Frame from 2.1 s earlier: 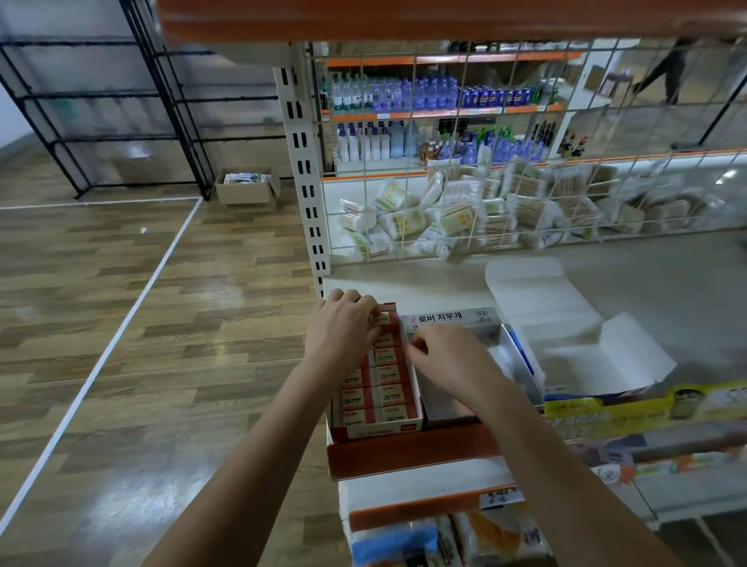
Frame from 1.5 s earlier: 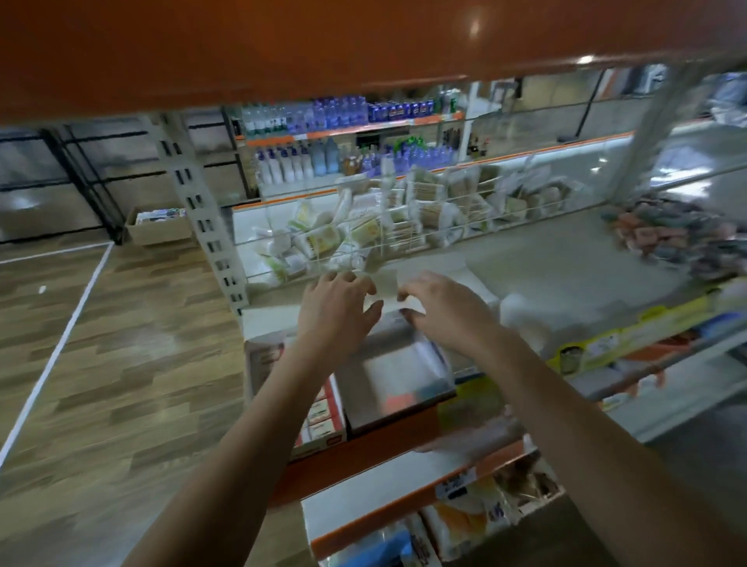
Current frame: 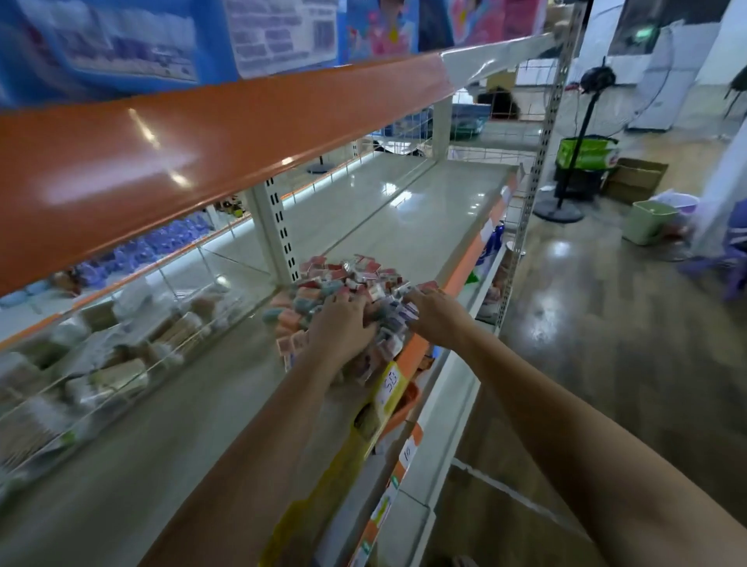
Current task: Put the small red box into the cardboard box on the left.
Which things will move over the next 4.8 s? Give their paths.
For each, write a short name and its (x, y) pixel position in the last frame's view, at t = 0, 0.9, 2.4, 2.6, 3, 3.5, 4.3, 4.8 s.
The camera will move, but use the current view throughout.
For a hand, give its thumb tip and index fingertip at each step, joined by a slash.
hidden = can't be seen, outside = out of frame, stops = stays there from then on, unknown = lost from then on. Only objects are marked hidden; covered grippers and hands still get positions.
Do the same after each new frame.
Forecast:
left hand: (375, 320)/(364, 301) (376, 288)/(369, 278) outside unknown
right hand: (406, 318)/(406, 297) (390, 269)/(393, 270) outside outside unknown

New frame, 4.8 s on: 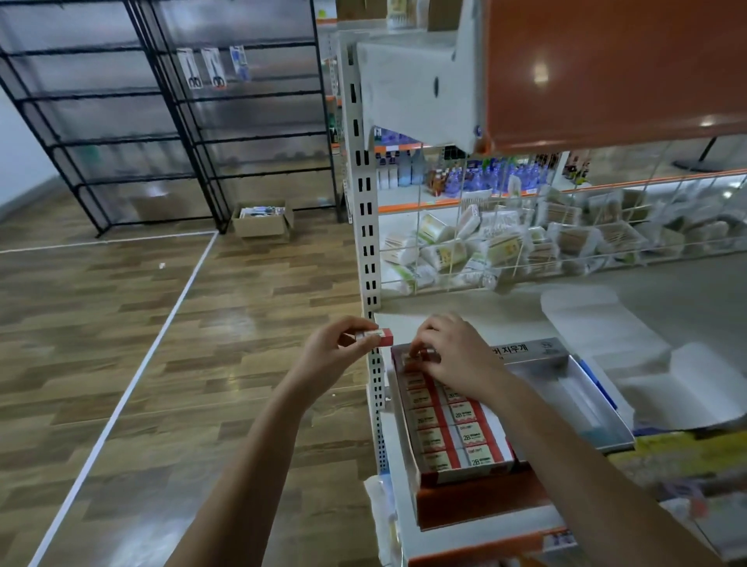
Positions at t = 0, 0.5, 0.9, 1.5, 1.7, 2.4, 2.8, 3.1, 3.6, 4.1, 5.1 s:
small red and white box: (375, 338) (409, 362) (414, 360) hidden hidden hidden hidden hidden hidden hidden hidden
small red and white box: (427, 353) (444, 354) stops
left hand: (377, 337)/(379, 328) (419, 370)/(412, 350) (429, 374)/(423, 355) (450, 341)/(444, 333) (509, 321)/(504, 312) outside outside outside outside outside outside
right hand: (412, 355)/(407, 346) (436, 331)/(433, 328) (433, 331)/(427, 332) (469, 313)/(460, 316) (533, 303)/(523, 303) outside outside outside outside outside outside

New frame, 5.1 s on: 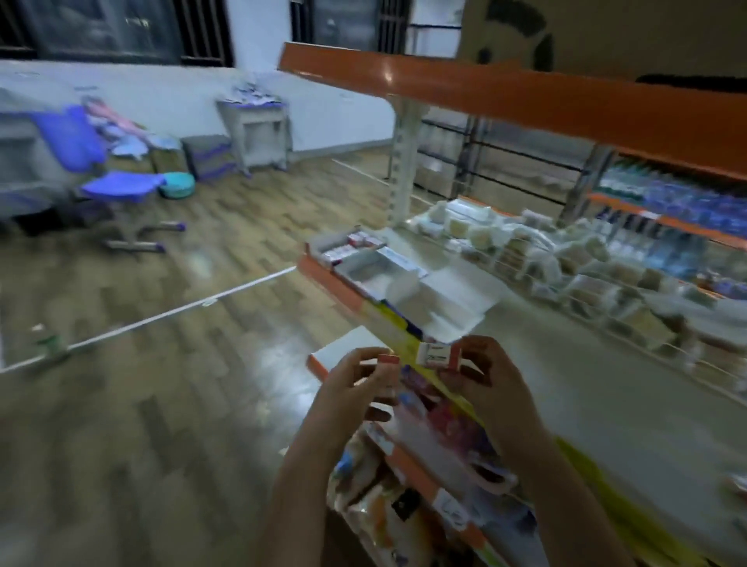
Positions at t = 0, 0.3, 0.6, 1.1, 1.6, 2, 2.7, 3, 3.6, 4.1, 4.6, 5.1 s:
small red and white box: (388, 364) (329, 311) (330, 240) (345, 223) (347, 232) (348, 237) (361, 238) stops
small red and white box: (439, 355) (379, 281) (372, 232) (367, 234) (371, 244) stops
left hand: (390, 366)/(393, 356) (340, 317)/(331, 297) (337, 243)/(336, 227) (346, 221)/(355, 213) (346, 230)/(356, 223) (348, 231)/(359, 224) (354, 235)/(361, 234) (361, 230)/(371, 228) (485, 354)/(516, 344) outside outside outside
right hand: (436, 376)/(449, 353) (380, 295)/(385, 276) (366, 240)/(375, 228) (364, 235)/(372, 226) (370, 245)/(379, 237) (367, 238)/(380, 232) (370, 242)/(376, 239) (376, 235)/(383, 231) (505, 400)/(538, 389) outside outside outside

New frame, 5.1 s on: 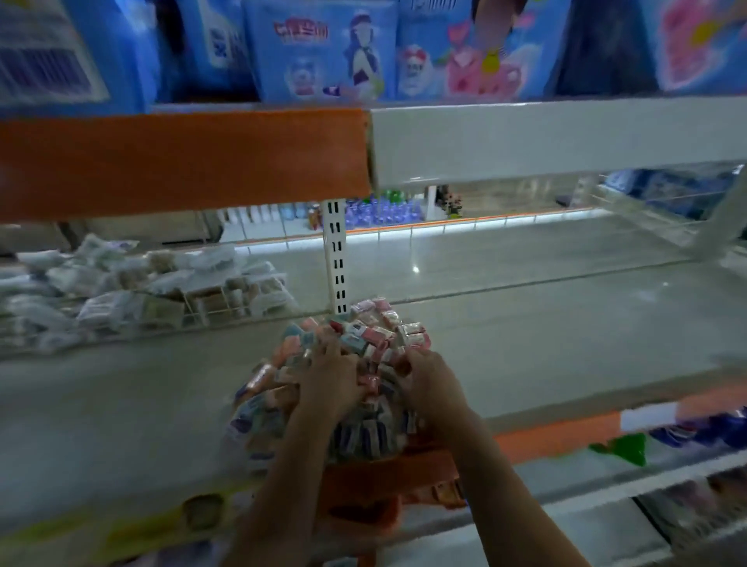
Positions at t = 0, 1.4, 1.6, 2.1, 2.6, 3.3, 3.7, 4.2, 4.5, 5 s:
small red and white box: hidden (106, 430) outside outside outside outside outside outside outside outside
small red and white box: hidden (138, 428) (39, 467) outside outside outside outside outside outside outside
left hand: (370, 378)/(361, 359) (106, 435)/(110, 413) outside outside outside outside outside outside outside outside
right hand: (389, 370)/(395, 364) (157, 417)/(159, 416) (71, 445)/(69, 447) outside outside outside outside outside outside outside

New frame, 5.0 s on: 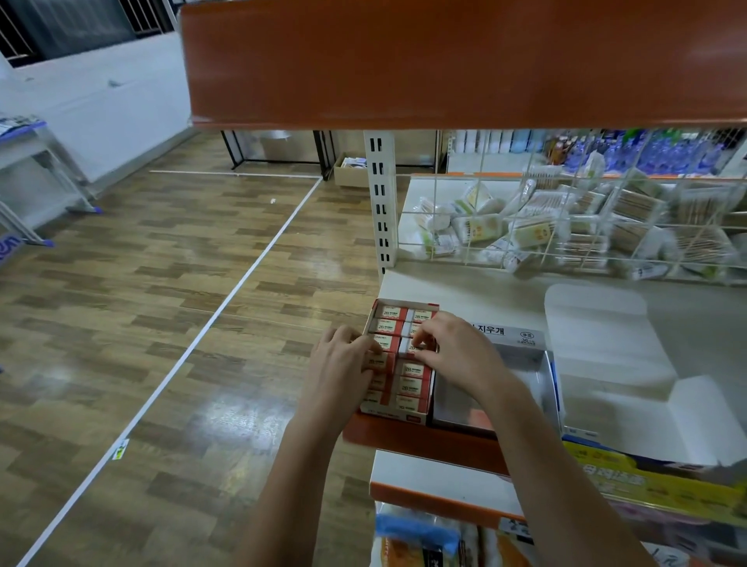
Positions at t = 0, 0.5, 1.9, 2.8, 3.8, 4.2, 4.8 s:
left hand: (371, 358)/(377, 335) (417, 351)/(413, 315) outside outside outside outside outside
right hand: (410, 346)/(410, 338) (437, 342)/(440, 322) outside outside outside outside outside

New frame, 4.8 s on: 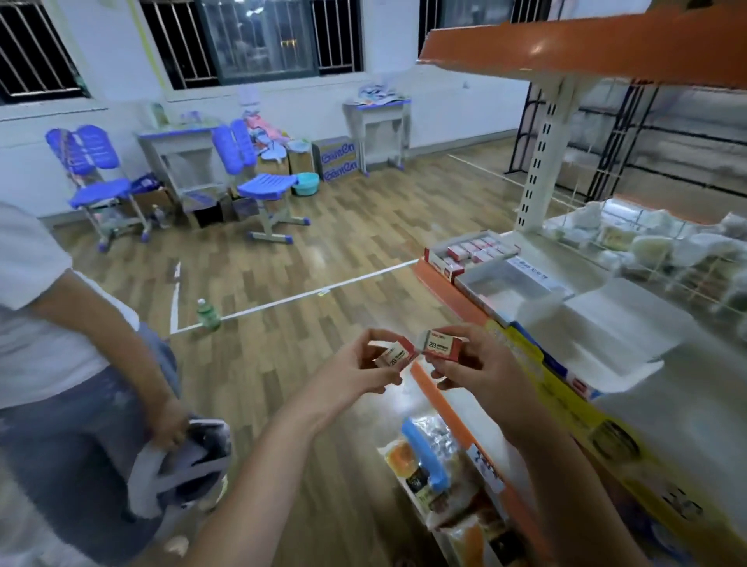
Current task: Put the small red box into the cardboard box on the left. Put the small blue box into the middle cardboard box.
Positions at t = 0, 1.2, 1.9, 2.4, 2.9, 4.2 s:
small red and white box: (397, 355) (443, 231) (449, 249) (452, 247) (455, 245) hidden
small red and white box: (441, 345) (467, 259) (470, 259) (474, 260) hidden hidden
left hand: (397, 373)/(403, 341) (441, 238)/(450, 228) (453, 251)/(468, 248) (466, 263)/(483, 261) (533, 274)/(552, 274) unknown
right hand: (433, 360)/(430, 335) (465, 260)/(476, 251) (467, 254)/(477, 251) (480, 256)/(486, 258) (542, 292)/(558, 287) unknown

